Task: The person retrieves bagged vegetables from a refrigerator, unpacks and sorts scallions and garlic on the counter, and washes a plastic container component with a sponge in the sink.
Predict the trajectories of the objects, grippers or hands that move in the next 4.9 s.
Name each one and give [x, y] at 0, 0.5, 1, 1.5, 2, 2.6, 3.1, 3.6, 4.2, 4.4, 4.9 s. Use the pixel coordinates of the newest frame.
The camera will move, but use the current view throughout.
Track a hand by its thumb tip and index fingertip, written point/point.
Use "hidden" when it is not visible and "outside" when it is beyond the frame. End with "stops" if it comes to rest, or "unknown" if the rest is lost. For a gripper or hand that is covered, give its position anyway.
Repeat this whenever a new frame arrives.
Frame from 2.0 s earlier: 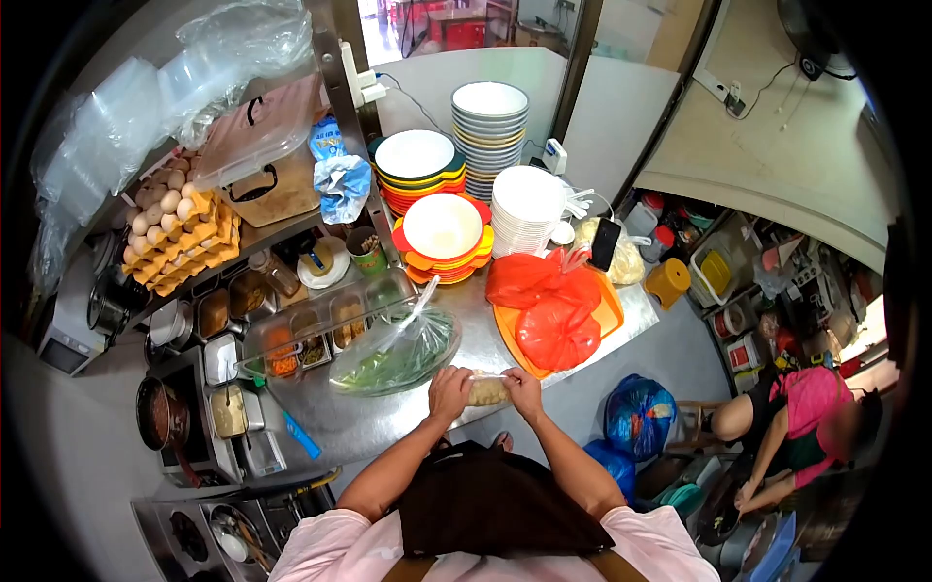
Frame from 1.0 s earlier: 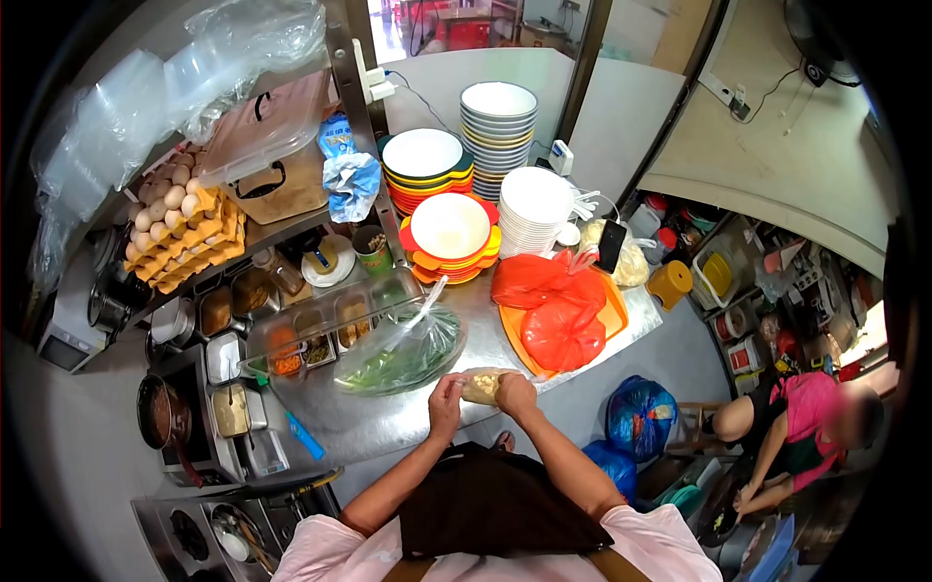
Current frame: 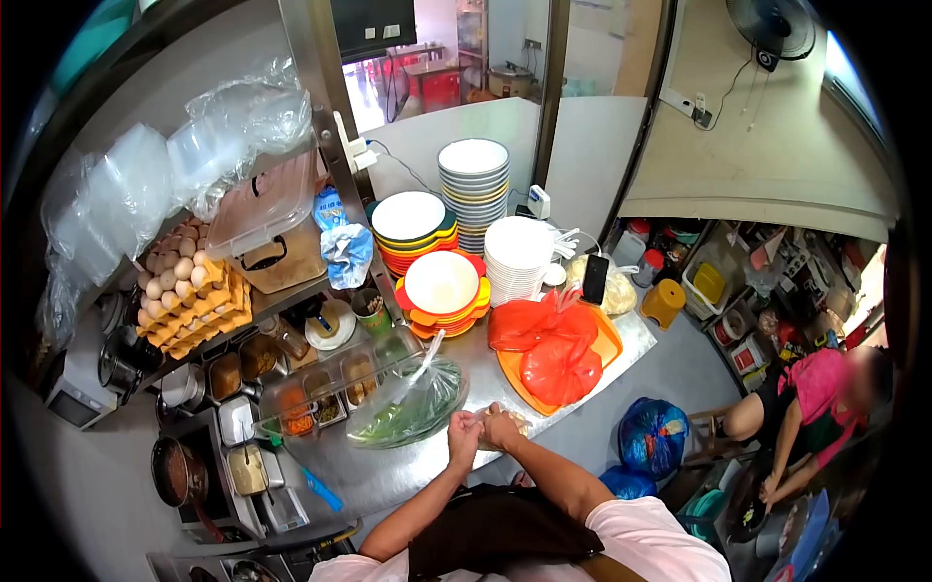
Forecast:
small clear bag of peeled garlic: [510, 423] [485, 423] [486, 424] [502, 420] [507, 424] [514, 425] [516, 423] [506, 423] [507, 421] [499, 421] [507, 417]
handful of peeled garlic cloves: hidden hidden [494, 418] [600, 440] [726, 516] [746, 509] stops
left hand: [480, 422]/[474, 415] [467, 403]/[466, 397] [464, 404]/[463, 399] [466, 402]/[466, 397] [469, 391]/[468, 390] [480, 394]/[479, 400] [482, 390]/[481, 394] [468, 395]/[465, 384] [481, 406]/[474, 393] [475, 418]/[469, 406] [484, 415]/[475, 419]
right hand: [478, 433]/[480, 422] [483, 414]/[483, 411] [498, 409]/[492, 405] [607, 435]/[603, 430] [731, 515]/[730, 510] [749, 512]/[747, 509] [750, 524]/[742, 522] [680, 503]/[679, 502] [523, 426]/[532, 438] [522, 415]/[521, 423] [533, 411]/[533, 410]

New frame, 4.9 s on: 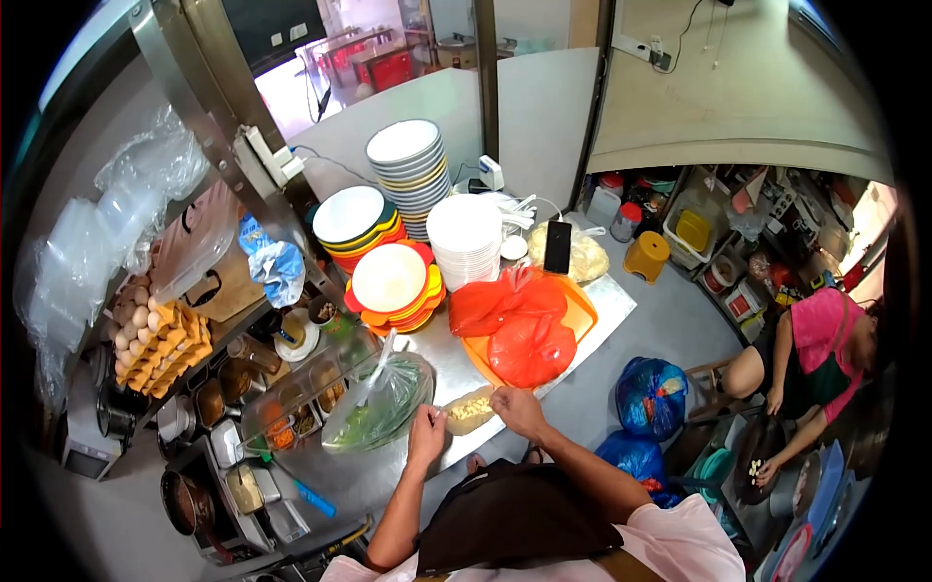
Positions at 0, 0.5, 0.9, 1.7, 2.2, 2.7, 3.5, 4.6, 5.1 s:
small clear bag of peeled garlic: [469, 412] [470, 423] [466, 424] [473, 425] [478, 429] [479, 426] [483, 430] [468, 387] [459, 379]
left hand: [443, 413]/[436, 417] [473, 420]/[472, 399] [477, 423]/[472, 403] [467, 404]/[475, 406] [481, 411]/[482, 414] [481, 406]/[484, 405] [484, 421]/[486, 408] [443, 378]/[444, 373] [461, 429]/[454, 415]
right hand: [495, 403]/[496, 401] [467, 415]/[470, 410] [471, 412]/[474, 409] [488, 411]/[490, 407] [486, 408]/[483, 402] [491, 407]/[491, 402] [483, 414]/[479, 418] [491, 388]/[492, 391] [566, 409]/[566, 414]

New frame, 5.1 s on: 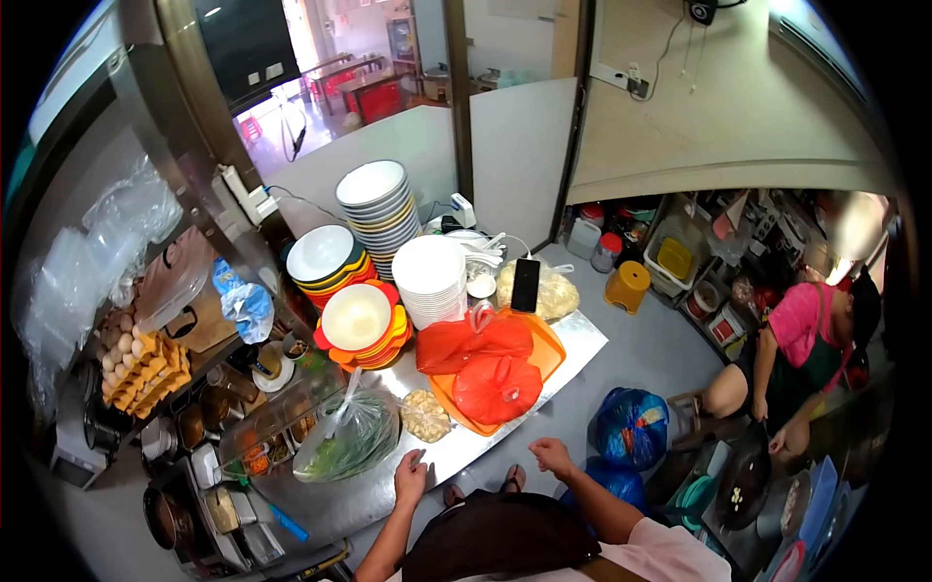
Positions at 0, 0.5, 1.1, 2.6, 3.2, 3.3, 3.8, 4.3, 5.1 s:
black smartphone: [526, 285] [526, 285] [526, 285] [529, 280] [522, 278] [524, 273] [526, 217] [454, 202] [425, 220]
left hand: [424, 464]/[418, 450] [474, 450]/[472, 438] [500, 469]/[499, 460] [546, 297]/[526, 272] [544, 285]/[504, 270] [549, 276]/[508, 274] [549, 211]/[532, 216] [474, 189]/[449, 209] [444, 214]/[410, 225]
right hand: [529, 446]/[530, 451] [601, 520]/[598, 523] [601, 491]/[600, 490] [669, 405]/[666, 404] [682, 336]/[681, 337] [680, 327]/[679, 329] [665, 275]/[664, 278] [660, 250]/[659, 253] [607, 213]/[607, 216]

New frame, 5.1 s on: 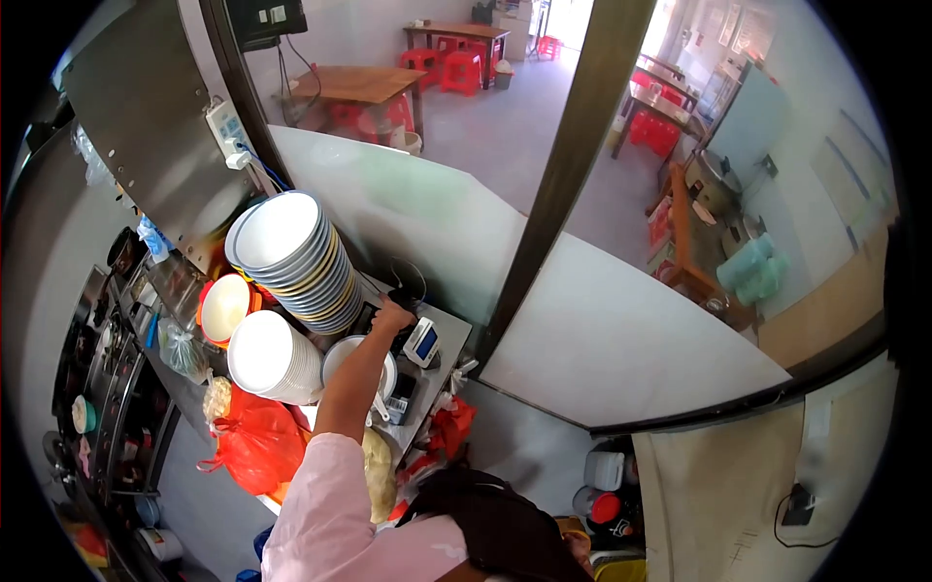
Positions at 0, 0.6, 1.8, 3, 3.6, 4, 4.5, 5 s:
black smartphone: [400, 303] [406, 308] [414, 319] [414, 319] hidden hidden hidden hidden
left hand: [415, 322]/[377, 291] [406, 331]/[384, 298] [381, 347]/[386, 311] [350, 502]/[337, 494] [368, 560]/[346, 557] outside outside outside
right hand: [567, 530]/[564, 531] [582, 506]/[579, 508] [588, 464]/[585, 465] [387, 476]/[384, 474] [353, 486]/[331, 474] [351, 562]/[321, 568] outside outside

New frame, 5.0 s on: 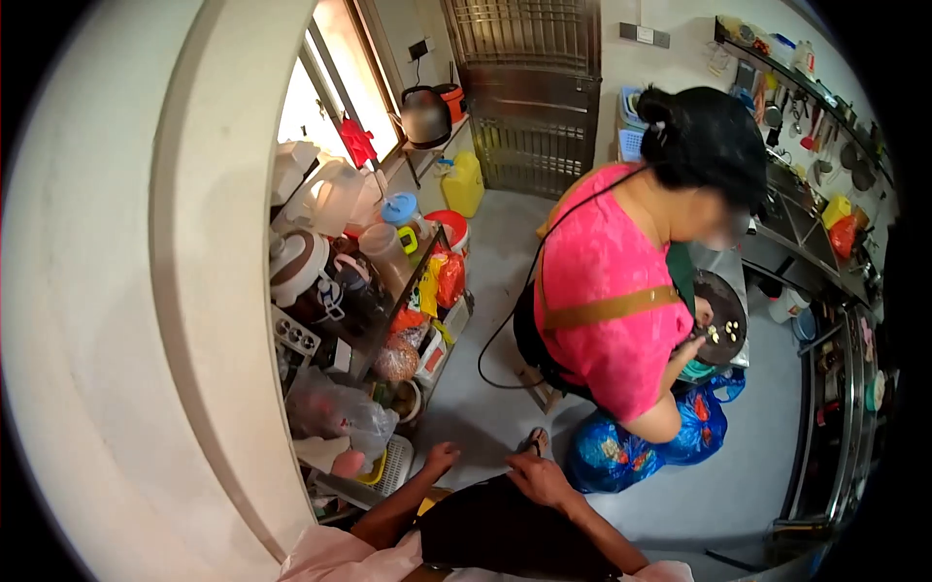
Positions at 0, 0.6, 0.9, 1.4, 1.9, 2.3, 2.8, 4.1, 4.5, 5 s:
clear plastic container with white lid: [338, 198] [338, 198] [338, 198] [337, 184] [359, 177] [412, 164] [457, 205] [451, 228] [434, 281] [429, 341]
left hand: [460, 451]/[457, 439] [407, 280]/[408, 278] [370, 205]/[361, 201] [340, 193]/[331, 182] [355, 184]/[352, 181] [396, 192]/[402, 187] [437, 218]/[440, 213] [415, 208]/[425, 202] [427, 246]/[439, 235] [408, 235]/[408, 220]
right hand: [513, 476]/[509, 460] [502, 364]/[489, 353] [490, 314]/[481, 300] [450, 255]/[446, 249] [461, 261]/[458, 254] [483, 246]/[483, 236] [489, 219]/[510, 214] [486, 257]/[501, 229] [473, 300]/[486, 274] [471, 357]/[478, 314]

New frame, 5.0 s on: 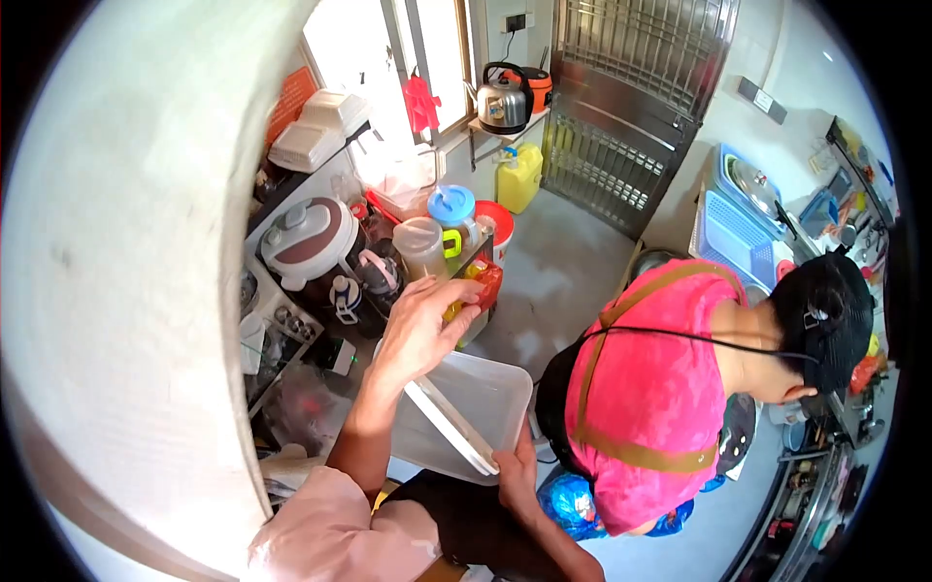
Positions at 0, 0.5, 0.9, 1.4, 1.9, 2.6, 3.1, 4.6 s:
clear plastic container with white lid: [453, 412] [443, 531] [479, 581] outside outside outside outside [846, 465]
left hand: [472, 311]/[478, 289] [471, 500]/[486, 462] [483, 555]/[511, 532] outside outside outside/[671, 578] outside/[734, 577] [838, 465]/[844, 450]
right hand: [498, 456]/[519, 404] [487, 563]/[516, 526] outside outside outside outside unknown

